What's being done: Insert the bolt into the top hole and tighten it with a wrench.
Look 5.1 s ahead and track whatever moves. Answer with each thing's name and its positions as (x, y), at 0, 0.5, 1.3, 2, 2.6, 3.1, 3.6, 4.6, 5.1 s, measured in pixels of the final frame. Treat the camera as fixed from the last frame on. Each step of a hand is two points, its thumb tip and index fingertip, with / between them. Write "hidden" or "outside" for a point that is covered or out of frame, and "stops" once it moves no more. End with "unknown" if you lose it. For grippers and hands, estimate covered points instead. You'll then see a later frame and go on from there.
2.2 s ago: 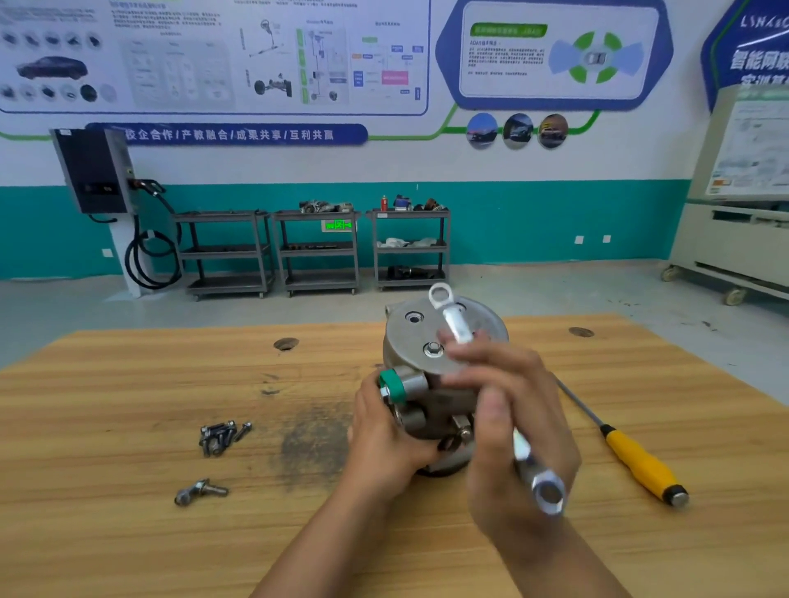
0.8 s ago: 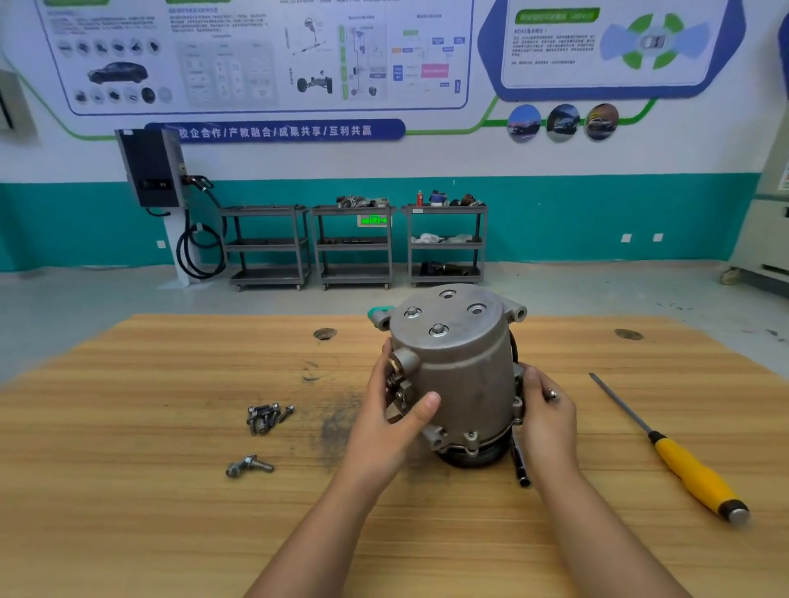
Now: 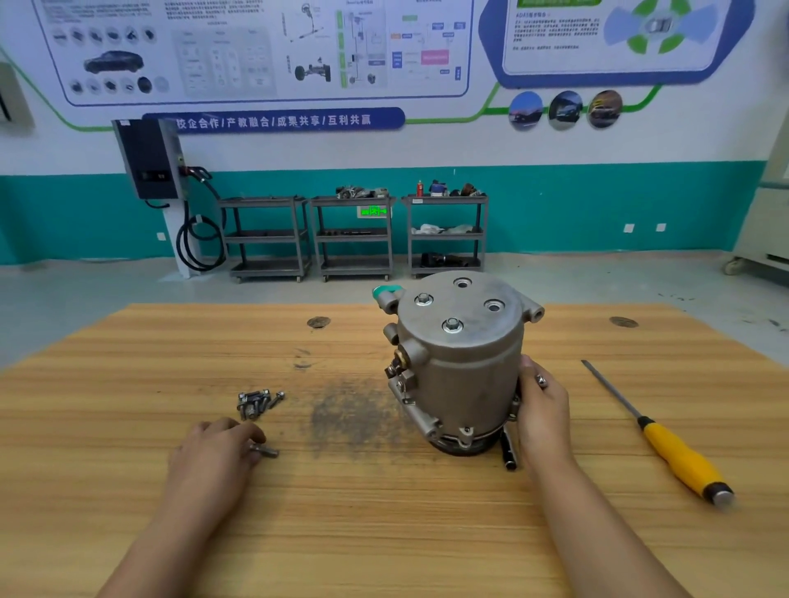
gray metal compressor: (461, 361) (448, 360) (466, 367) (465, 370) (456, 361) (440, 358) (453, 362) (461, 360) (462, 358)
silver ring wrench: (539, 379) (532, 379) (539, 381) (538, 382) (543, 382) (614, 356) (637, 274) (549, 256) (591, 299)
silver hex flange bolt: (263, 449) (322, 447) (483, 289) (487, 297) (478, 297) (478, 297) (478, 297) (496, 303) (495, 301)
left hand: (263, 444)/(265, 432) (323, 437)/(325, 421) (483, 292)/(494, 279) (494, 293)/(493, 274) (480, 378)/(373, 303) (465, 417)/(393, 346) (464, 425)/(394, 347) (472, 427)/(407, 347) (471, 425)/(402, 342)
right hand: (521, 357)/(502, 351) (515, 356)/(499, 349) (518, 362)/(501, 355) (517, 363)/(497, 354) (527, 357)/(497, 357) (679, 326)/(591, 312) (642, 249)/(606, 249) (592, 216)/(568, 234) (678, 293)/(604, 291)

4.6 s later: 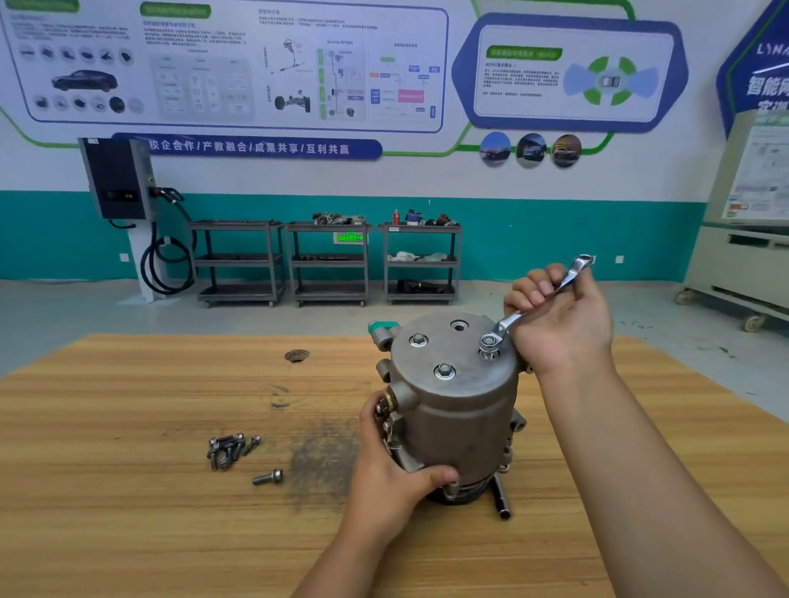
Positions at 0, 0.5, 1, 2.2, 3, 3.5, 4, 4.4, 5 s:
silver ring wrench: (539, 300) (585, 346) (462, 389) (569, 325) (423, 367) (544, 312) (544, 409) (421, 353) (564, 326)
right hand: (578, 261)/(558, 280) (667, 342)/(598, 340) (424, 390)/(432, 365) (512, 321)/(520, 305) (452, 350)/(444, 333) (493, 312)/(507, 302) (509, 372)/(505, 343) (455, 337)/(455, 333) (512, 331)/(528, 317)

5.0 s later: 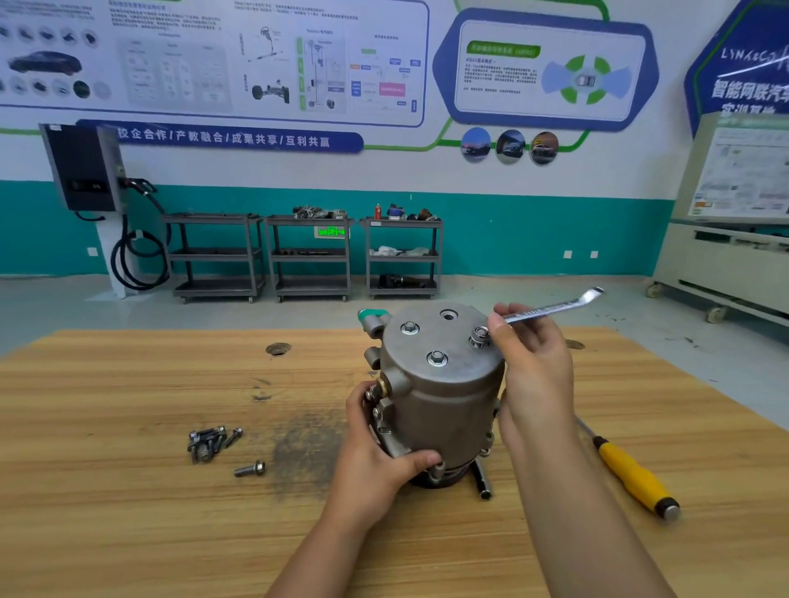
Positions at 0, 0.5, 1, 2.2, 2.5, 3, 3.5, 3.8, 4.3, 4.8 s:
silver ring wrench: (538, 313) (436, 376) (424, 293) (407, 332) (454, 288) (557, 387) (413, 368) (433, 294) (549, 388) (412, 365)
right hand: (489, 318)/(505, 305) (460, 355)/(461, 334) (439, 292)/(452, 297) (428, 326)/(442, 324) (454, 287)/(463, 293) (505, 336)/(499, 325) (440, 342)/(435, 321) (445, 296)/(465, 311) (497, 349)/(496, 327) (431, 337)/(446, 336)

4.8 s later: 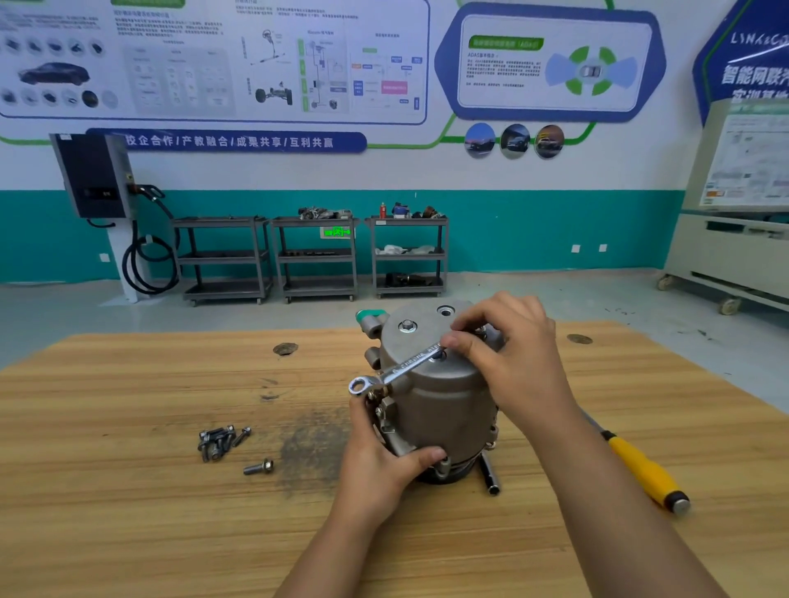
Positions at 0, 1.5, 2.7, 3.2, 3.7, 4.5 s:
silver ring wrench: (414, 361) (411, 306) (404, 331) (401, 319) (405, 317) (502, 370)
left hand: (444, 454)/(392, 387) (448, 454)/(390, 380) (444, 454)/(389, 380) (445, 454)/(387, 380) (447, 453)/(388, 379) (416, 448)/(367, 380)
right hand: (433, 333)/(448, 332) (423, 301)/(446, 307) (416, 317)/(444, 322) (417, 311)/(433, 319) (415, 312)/(424, 318) (490, 383)/(480, 392)

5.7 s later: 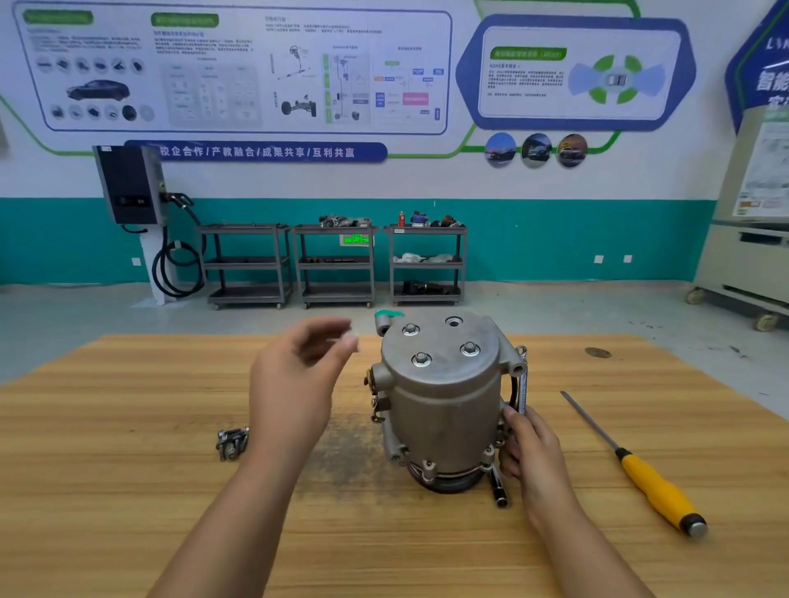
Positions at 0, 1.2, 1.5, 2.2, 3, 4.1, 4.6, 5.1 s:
silver ring wrench: (521, 395) (521, 396) (521, 396) (521, 397) (579, 322) (489, 280) (524, 293) (493, 355)
silver hex flange bolt: (344, 340) (444, 310) (446, 312) (449, 315) (449, 315) (461, 319) (465, 318) (454, 316)
left hand: (357, 332)/(353, 320) (441, 287)/(443, 286) (446, 288)/(447, 288) (408, 293)/(398, 264) (458, 462)/(370, 378) (455, 464)/(381, 384) (461, 468)/(379, 379) (457, 464)/(379, 378)
right hand: (501, 408)/(491, 409) (495, 410)/(491, 414) (495, 410)/(489, 412) (498, 410)/(490, 411) (570, 329)/(546, 323) (477, 273)/(488, 267) (524, 288)/(523, 284) (466, 345)/(461, 326)

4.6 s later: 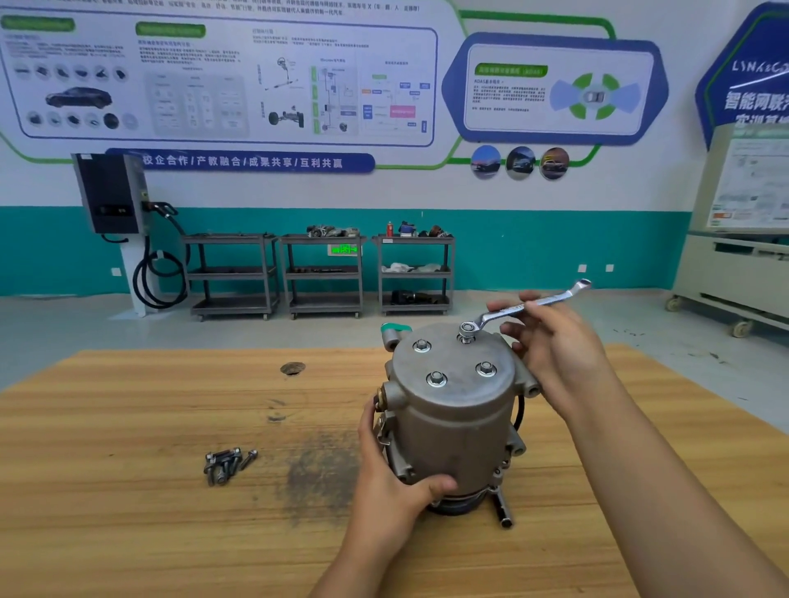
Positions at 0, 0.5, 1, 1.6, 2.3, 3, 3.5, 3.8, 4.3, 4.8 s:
silver ring wrench: (525, 307) (498, 372) (411, 360) (481, 292) (518, 368) (412, 301) (532, 315) (531, 363) (399, 333) (515, 305)
right hand: (525, 302)/(525, 298) (471, 361)/(465, 342) (417, 334)/(403, 320) (463, 306)/(461, 303) (494, 351)/(468, 322) (424, 308)/(434, 321) (510, 324)/(495, 302) (506, 362)/(495, 338) (414, 325)/(430, 323) (483, 307)/(476, 315)

